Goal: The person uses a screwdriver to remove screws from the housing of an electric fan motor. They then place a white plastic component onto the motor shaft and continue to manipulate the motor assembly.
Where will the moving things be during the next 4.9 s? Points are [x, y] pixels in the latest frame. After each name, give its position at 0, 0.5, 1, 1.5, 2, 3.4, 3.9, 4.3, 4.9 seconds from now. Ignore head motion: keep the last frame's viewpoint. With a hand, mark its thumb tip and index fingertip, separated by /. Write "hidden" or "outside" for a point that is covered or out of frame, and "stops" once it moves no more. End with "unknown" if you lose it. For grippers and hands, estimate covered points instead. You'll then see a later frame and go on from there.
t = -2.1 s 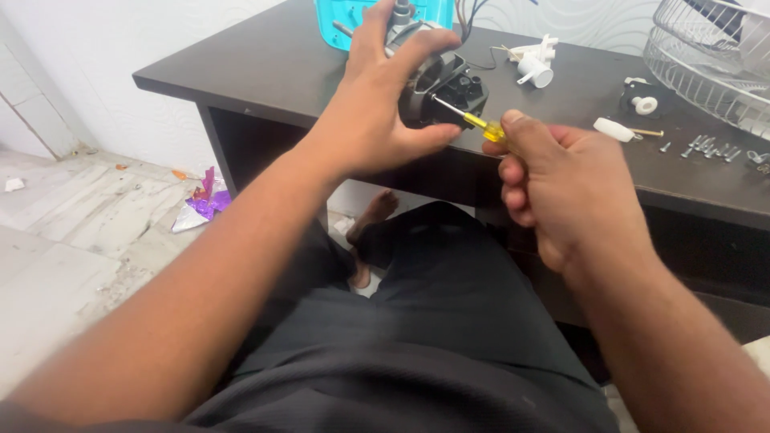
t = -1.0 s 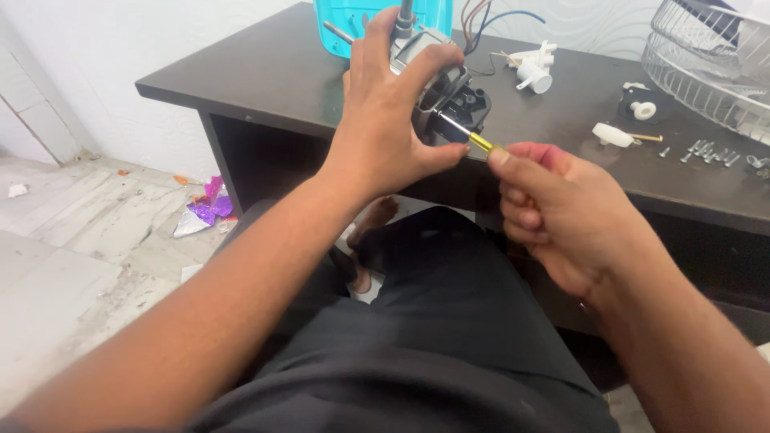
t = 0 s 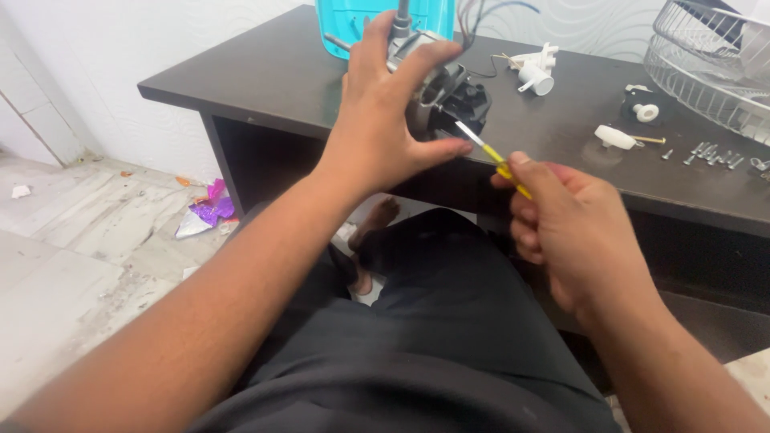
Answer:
grey and black fan motor: [436, 89] [428, 88] [431, 86] [422, 74] [405, 52] [353, 29] [379, 43] [399, 62] [400, 64]
yellow screwdriver: [502, 166] [536, 118] [513, 118] [515, 113] [515, 111] [524, 104] stops
left hand: [460, 153]/[451, 51] [458, 148]/[437, 41] [434, 145]/[439, 36] [427, 124]/[423, 26] [425, 98]/[394, 0] [384, 67]/outside [397, 88]/outside [407, 110]/[395, 9] [407, 107]/[397, 12]
right hand: [520, 159]/[501, 187] [531, 121]/[530, 101] [501, 128]/[504, 107] [502, 129]/[512, 105] [502, 129]/[513, 109] [745, 171]/[747, 160] [748, 166]/outside [725, 169]/[758, 166] [720, 162]/[737, 152]

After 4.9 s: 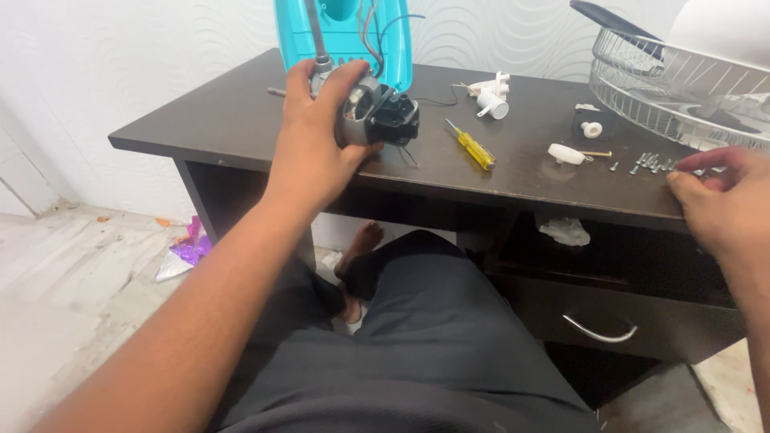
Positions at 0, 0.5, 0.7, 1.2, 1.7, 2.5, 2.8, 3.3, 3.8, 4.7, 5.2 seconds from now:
left hand: [377, 147]/[359, 65] [374, 151]/[362, 70] [372, 152]/[362, 71] [377, 149]/[363, 70] [374, 150]/[364, 70] [374, 151]/[362, 72] [379, 146]/[363, 70] [363, 144]/[344, 68] stops
right hand: [673, 177]/[688, 167] [655, 173]/[668, 156] [656, 173]/[667, 157] [656, 172]/[665, 160] [702, 155]/[697, 151] [501, 143]/[499, 127] [407, 143]/[408, 133] [390, 136]/[388, 133] [388, 131]/[380, 135] [390, 122]/[380, 127] [394, 129]/[390, 140]

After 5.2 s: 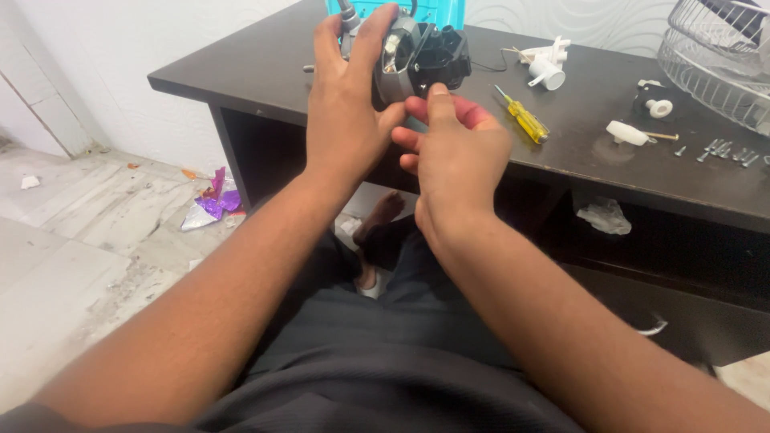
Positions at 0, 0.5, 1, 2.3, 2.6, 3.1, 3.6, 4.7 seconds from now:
grey and black fan motor: [407, 57] [407, 57] [407, 62] [405, 63] [404, 64] [404, 63] [403, 62] [406, 74]
yellow screwdriver: [522, 115] [522, 115] [522, 115] [504, 112] [499, 111] [494, 99] [496, 99] [479, 127]
small silver screw: [423, 87] [421, 85] [421, 90] [419, 91] [418, 92] [416, 91] [416, 91] [417, 101]
left hand: [407, 101]/[388, 10] [410, 100]/[386, 11] [424, 100]/[389, 13] [420, 100]/[386, 16] [423, 101]/[387, 16] [421, 101]/[387, 16] [421, 101]/[387, 16] [423, 112]/[401, 25]
right hand: [437, 87]/[430, 100] [425, 100]/[421, 88] [517, 97]/[525, 91] [507, 103]/[507, 116] [491, 109]/[499, 102] [502, 82]/[504, 104] [506, 91]/[519, 104] [492, 114]/[479, 141]

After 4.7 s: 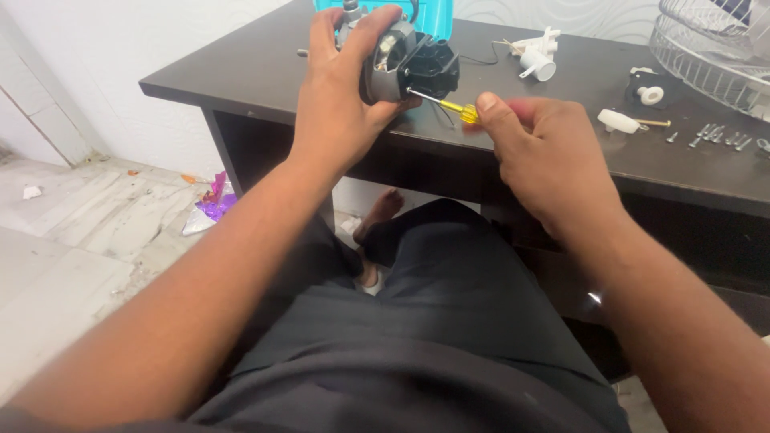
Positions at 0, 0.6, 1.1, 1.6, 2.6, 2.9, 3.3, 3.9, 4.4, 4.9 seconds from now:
yellow screwdriver: [472, 114] [480, 102] [481, 99] [479, 103] [480, 103] [480, 107] [543, 66] [470, 98] stops
left hand: [415, 102]/[390, 12] [418, 100]/[390, 10] [417, 103]/[388, 12] [415, 102]/[391, 13] [413, 107]/[392, 12] [413, 107]/[392, 12] [414, 107]/[393, 10] [413, 113]/[404, 15] stops
right hand: [485, 100]/[473, 130] [492, 79]/[487, 117] [496, 86]/[496, 113] [493, 100]/[498, 123] [493, 110]/[504, 103] [493, 90]/[487, 129] [561, 65]/[553, 88] [430, 109]/[439, 86] [426, 95]/[435, 85] [428, 95]/[438, 80]

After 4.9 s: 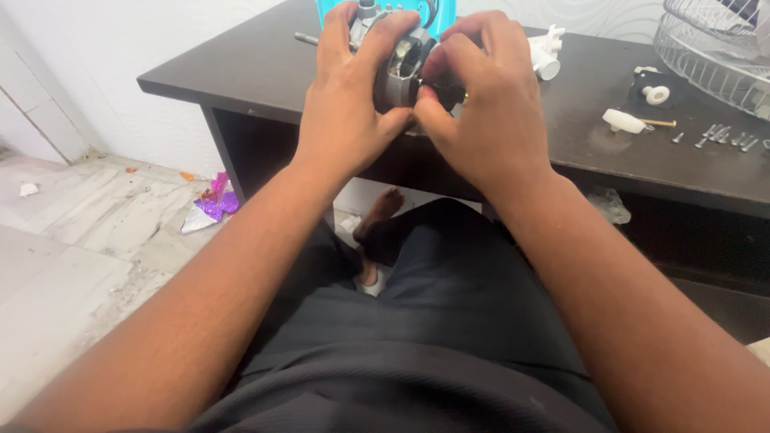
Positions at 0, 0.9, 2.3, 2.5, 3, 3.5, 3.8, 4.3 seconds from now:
left hand: [412, 111]/[405, 19] [410, 111]/[408, 18] [410, 114]/[405, 21] [409, 114]/[406, 21] [417, 93]/[395, 11] [410, 92]/[385, 6] stops
right hand: [430, 98]/[441, 82] [430, 99]/[443, 82] [432, 96]/[447, 85] [450, 89]/[464, 84] [455, 122]/[462, 116] [716, 139]/[727, 130] [692, 143]/[709, 139] [694, 133]/[713, 132]

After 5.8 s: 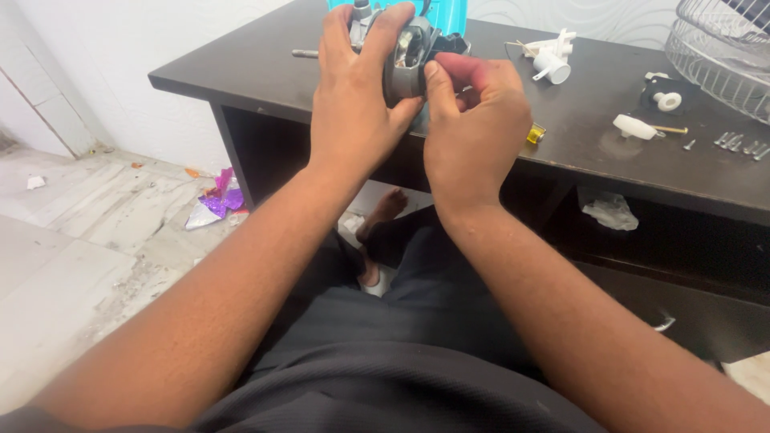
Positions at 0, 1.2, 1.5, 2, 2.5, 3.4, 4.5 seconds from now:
yellow screwdriver: [533, 133] [533, 133] [533, 133] [514, 96] [493, 98] [498, 91] [496, 89]
right hand: [433, 68]/[439, 64] [433, 96]/[433, 80] [492, 100]/[520, 88] [518, 109]/[527, 93] [492, 110]/[500, 88] [501, 101]/[509, 84] [499, 93]/[500, 84]

